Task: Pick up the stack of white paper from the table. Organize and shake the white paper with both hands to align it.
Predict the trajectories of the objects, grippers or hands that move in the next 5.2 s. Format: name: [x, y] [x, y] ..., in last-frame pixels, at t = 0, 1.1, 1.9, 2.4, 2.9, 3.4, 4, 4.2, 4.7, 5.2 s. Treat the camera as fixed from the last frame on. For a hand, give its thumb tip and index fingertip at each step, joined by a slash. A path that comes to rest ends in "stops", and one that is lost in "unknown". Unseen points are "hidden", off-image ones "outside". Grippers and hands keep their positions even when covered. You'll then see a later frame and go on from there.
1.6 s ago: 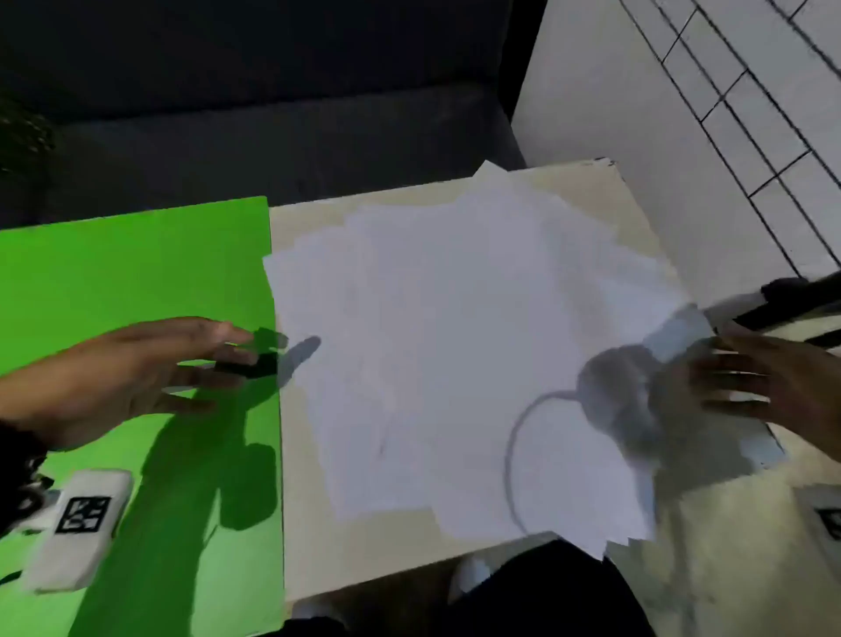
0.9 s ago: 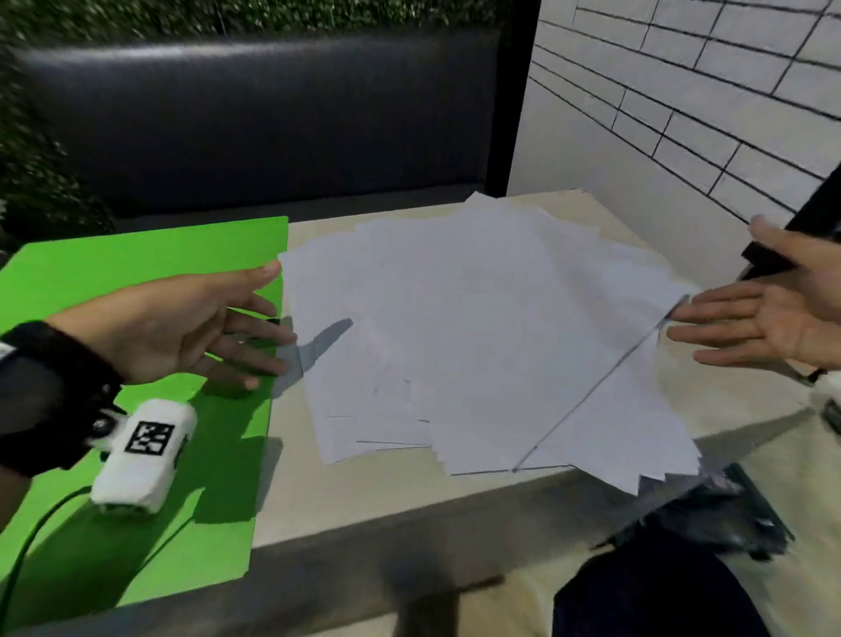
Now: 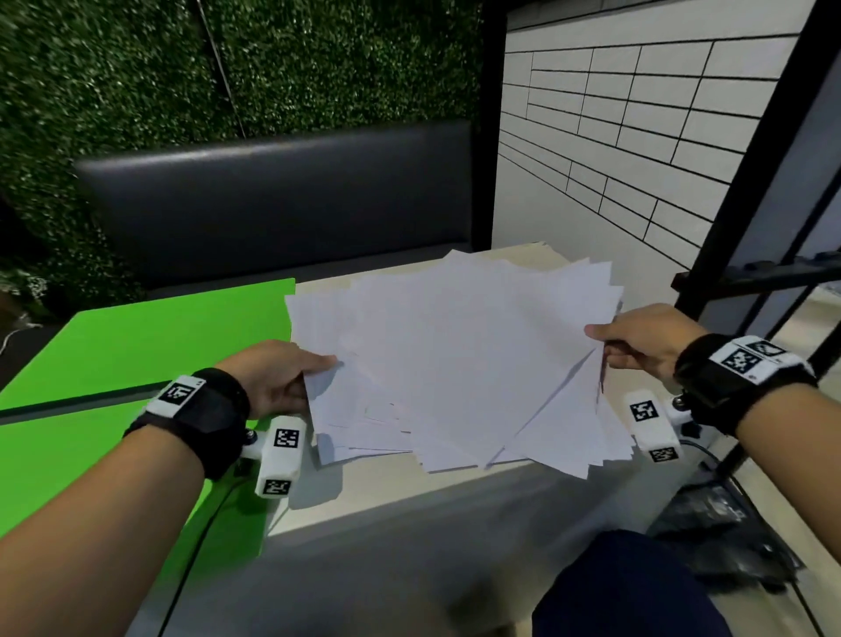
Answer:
stack of white paper: [457, 357] [453, 346] [469, 353] [465, 333] [453, 322] [461, 310] [466, 321] [463, 325] [449, 279] [459, 44]
left hand: [334, 366]/[323, 373] [329, 362]/[337, 338] [398, 361]/[380, 364] [381, 371]/[380, 356] [370, 366]/[373, 351] [376, 353]/[382, 326] [364, 324]/[377, 316] [368, 351]/[370, 321] [353, 326]/[344, 280] [317, 182]/[302, 128]
right hand: [588, 337]/[596, 335] [572, 330]/[569, 325] [595, 294]/[586, 331] [608, 304]/[595, 337] [590, 315]/[578, 327] [565, 310]/[545, 318] [556, 316]/[533, 299] [545, 321]/[525, 301] [545, 308]/[529, 294] [573, 137]/[557, 109]

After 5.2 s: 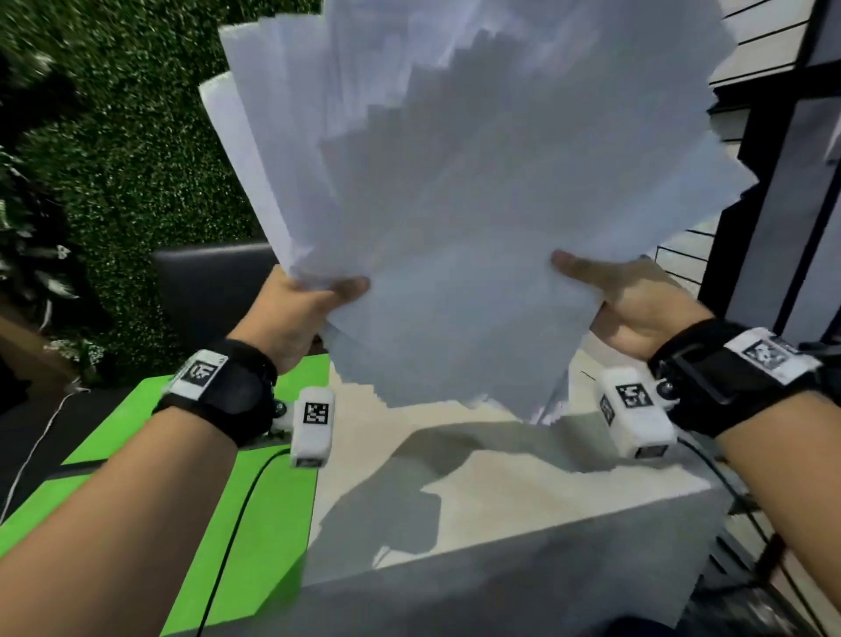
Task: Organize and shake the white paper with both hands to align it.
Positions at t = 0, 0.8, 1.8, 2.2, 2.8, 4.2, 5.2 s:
stack of white paper: [473, 197] [463, 306] [488, 234] [484, 259] [458, 286] [471, 299] [473, 273]
left hand: [370, 288]/[360, 251] [370, 356]/[378, 317] [375, 328]/[360, 289] [380, 331]/[365, 292] [365, 359]/[359, 332] [376, 366]/[373, 332] [377, 329]/[369, 285]
right hand: [557, 260]/[545, 239] [549, 330]/[526, 333] [534, 298]/[530, 320] [539, 305]/[540, 330] [521, 328]/[515, 345] [530, 337]/[525, 339] [530, 321]/[521, 319]

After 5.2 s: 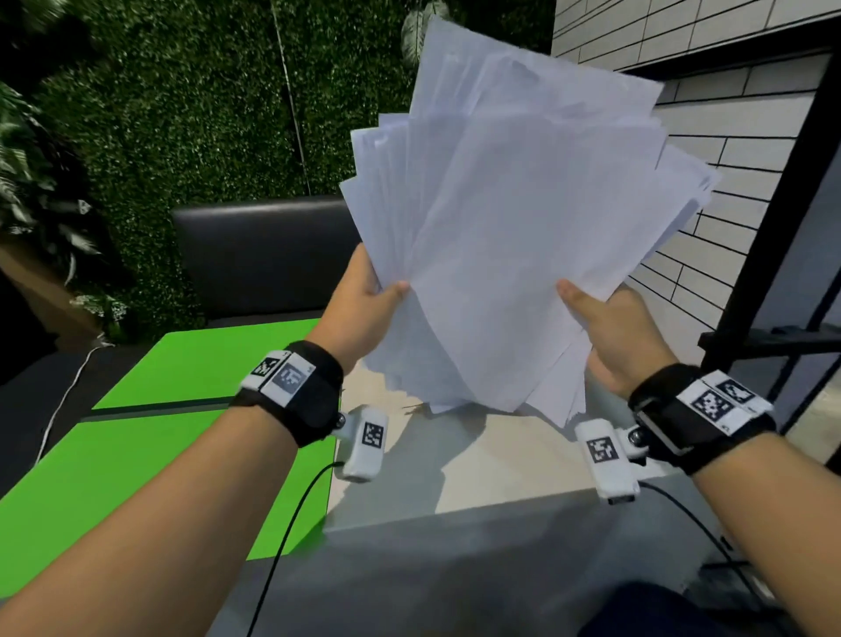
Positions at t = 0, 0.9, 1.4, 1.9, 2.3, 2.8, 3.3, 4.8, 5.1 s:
stack of white paper: [506, 230] [507, 224] [500, 268] [497, 256] [507, 261] [504, 232] [504, 219] [489, 229] [483, 259]
left hand: [403, 286]/[395, 240] [411, 298]/[400, 247] [406, 327]/[401, 277] [412, 330]/[399, 273] [423, 334]/[415, 292] [411, 297]/[398, 246] [402, 275]/[381, 256] [413, 266]/[405, 238] [414, 291]/[403, 260]
right hand: [563, 284]/[554, 281] [561, 291]/[556, 285] [546, 305]/[541, 301] [532, 301]/[536, 296] [540, 302]/[540, 298] [538, 282]/[543, 285] [542, 280]/[540, 285] [534, 289]/[530, 284] [529, 299]/[531, 290]

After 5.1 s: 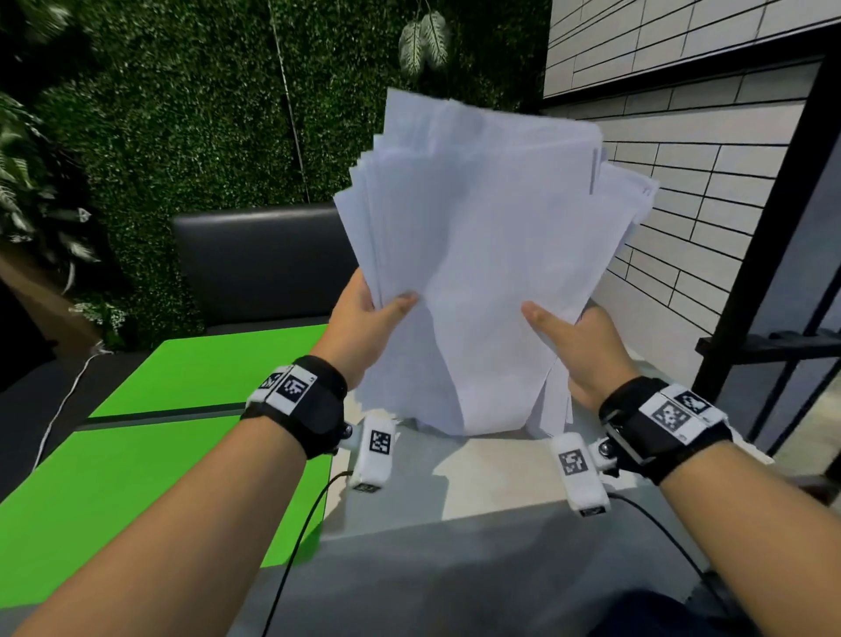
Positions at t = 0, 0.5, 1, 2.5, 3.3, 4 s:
stack of white paper: [480, 265] [486, 244] [481, 250] [468, 272] [460, 280] [456, 305]
left hand: [411, 297]/[400, 266] [411, 289]/[393, 243] [417, 281]/[392, 249] [417, 296]/[412, 283] [315, 266]/[324, 249] [352, 331]/[345, 302]
right hand: [526, 305]/[528, 296] [527, 264]/[531, 268] [541, 241]/[537, 252] [509, 306]/[518, 301] [548, 331]/[555, 310] [544, 324]/[546, 314]

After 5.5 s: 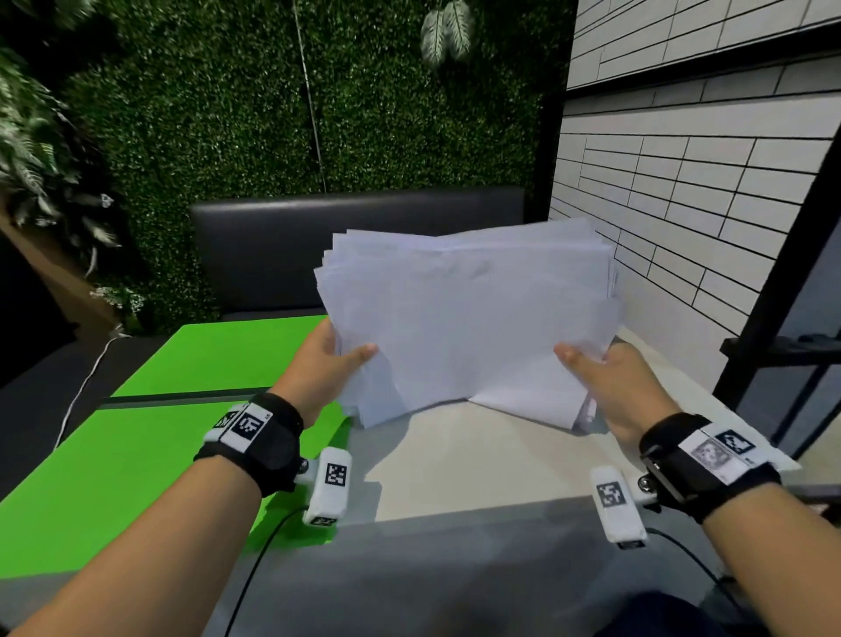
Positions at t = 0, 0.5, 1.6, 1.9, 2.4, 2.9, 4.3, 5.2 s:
stack of white paper: [469, 322] [469, 295] [473, 320] [473, 322] [473, 318] [477, 309] [504, 300] [488, 292]
left hand: [372, 347]/[372, 317] [361, 314]/[358, 286] [372, 344]/[368, 311] [372, 352]/[372, 326] [366, 349]/[368, 320] [368, 339]/[370, 309] [381, 306]/[391, 302] [412, 320]/[408, 281]
right hand: [561, 341]/[555, 346] [576, 303]/[574, 291] [576, 334]/[568, 319] [575, 344]/[567, 334] [579, 341]/[571, 335] [583, 328]/[575, 327] [551, 341]/[546, 318] [533, 319]/[530, 320]

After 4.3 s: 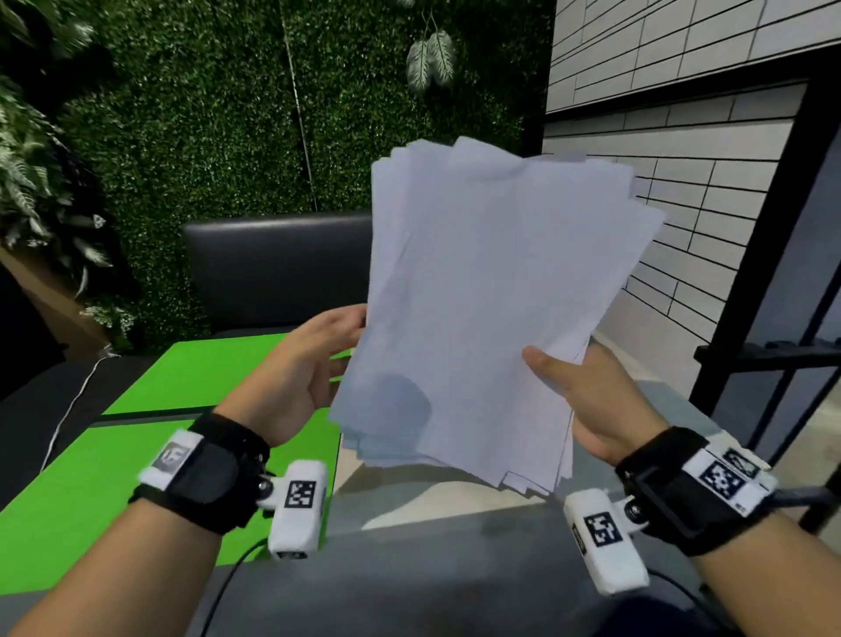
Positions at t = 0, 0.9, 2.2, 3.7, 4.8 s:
stack of white paper: [484, 313] [470, 306] [467, 290] [484, 312] [482, 312]
left hand: [367, 320]/[378, 316] [398, 333]/[394, 296] [407, 349]/[398, 304] [419, 177]/[405, 177] [414, 292]/[405, 252]
right hand: [529, 350]/[525, 329] [512, 330]/[510, 331] [503, 335]/[510, 349] [519, 347]/[518, 347] [515, 347]/[522, 364]

